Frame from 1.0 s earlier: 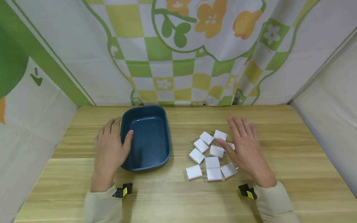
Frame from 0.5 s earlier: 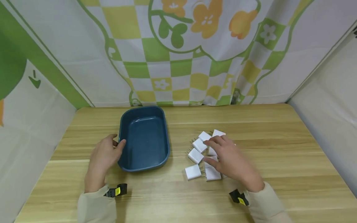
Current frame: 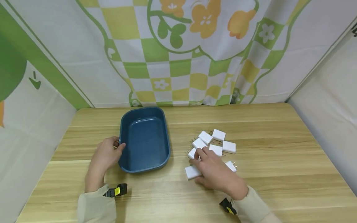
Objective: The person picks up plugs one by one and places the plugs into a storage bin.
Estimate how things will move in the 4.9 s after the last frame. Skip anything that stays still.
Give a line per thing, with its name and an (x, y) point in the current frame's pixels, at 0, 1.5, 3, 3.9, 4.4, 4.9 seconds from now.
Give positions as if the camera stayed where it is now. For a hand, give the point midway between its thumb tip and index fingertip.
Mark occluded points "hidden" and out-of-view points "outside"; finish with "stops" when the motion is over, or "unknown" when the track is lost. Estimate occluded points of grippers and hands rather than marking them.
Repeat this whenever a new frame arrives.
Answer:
dark blue storage bin: (144, 140) (166, 151) stops
white charger plug: (193, 172) (203, 164) (160, 169) (156, 176) stops
left hand: (120, 141) (141, 153) stops
right hand: (188, 170) (195, 165) (156, 168) (153, 176) stops

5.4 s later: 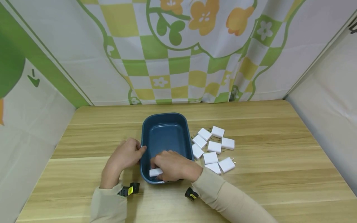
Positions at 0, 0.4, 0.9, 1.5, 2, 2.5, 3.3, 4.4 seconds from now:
right hand: (153, 173) (153, 173) (153, 165) (180, 140) (189, 147) (192, 151) stops

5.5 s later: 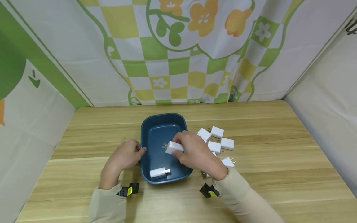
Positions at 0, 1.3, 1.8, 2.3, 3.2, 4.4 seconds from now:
white charger plug: (175, 148) (159, 163) stops
right hand: (168, 147) (155, 160) (155, 161) (155, 162) (156, 157) (194, 135)

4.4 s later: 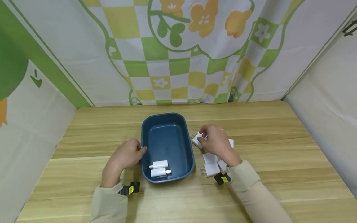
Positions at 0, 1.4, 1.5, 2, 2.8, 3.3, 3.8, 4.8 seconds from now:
white charger plug: (198, 141) (198, 143) (198, 142) (197, 143) (202, 135) (196, 133) (180, 139) (168, 147)
right hand: (194, 135) (196, 145) (195, 146) (192, 147) (196, 136) (189, 133) (175, 138) (163, 145)

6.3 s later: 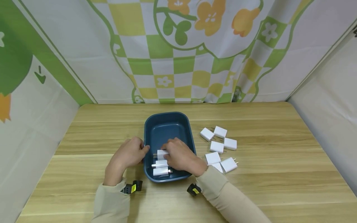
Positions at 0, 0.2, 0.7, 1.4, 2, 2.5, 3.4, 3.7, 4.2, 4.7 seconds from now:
right hand: (158, 151) (158, 152) (157, 154) (158, 153) (176, 144) (199, 136) (210, 144) stops

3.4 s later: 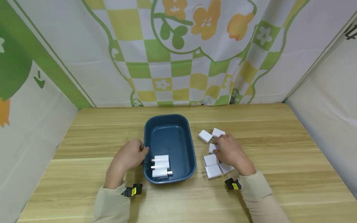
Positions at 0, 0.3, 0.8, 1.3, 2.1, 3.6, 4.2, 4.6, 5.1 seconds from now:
white charger plug: (213, 148) (212, 148) (212, 149) (212, 148) (197, 142) (160, 150) (158, 151) stops
right hand: (208, 146) (208, 147) (207, 146) (206, 146) (190, 140) (155, 147) stops

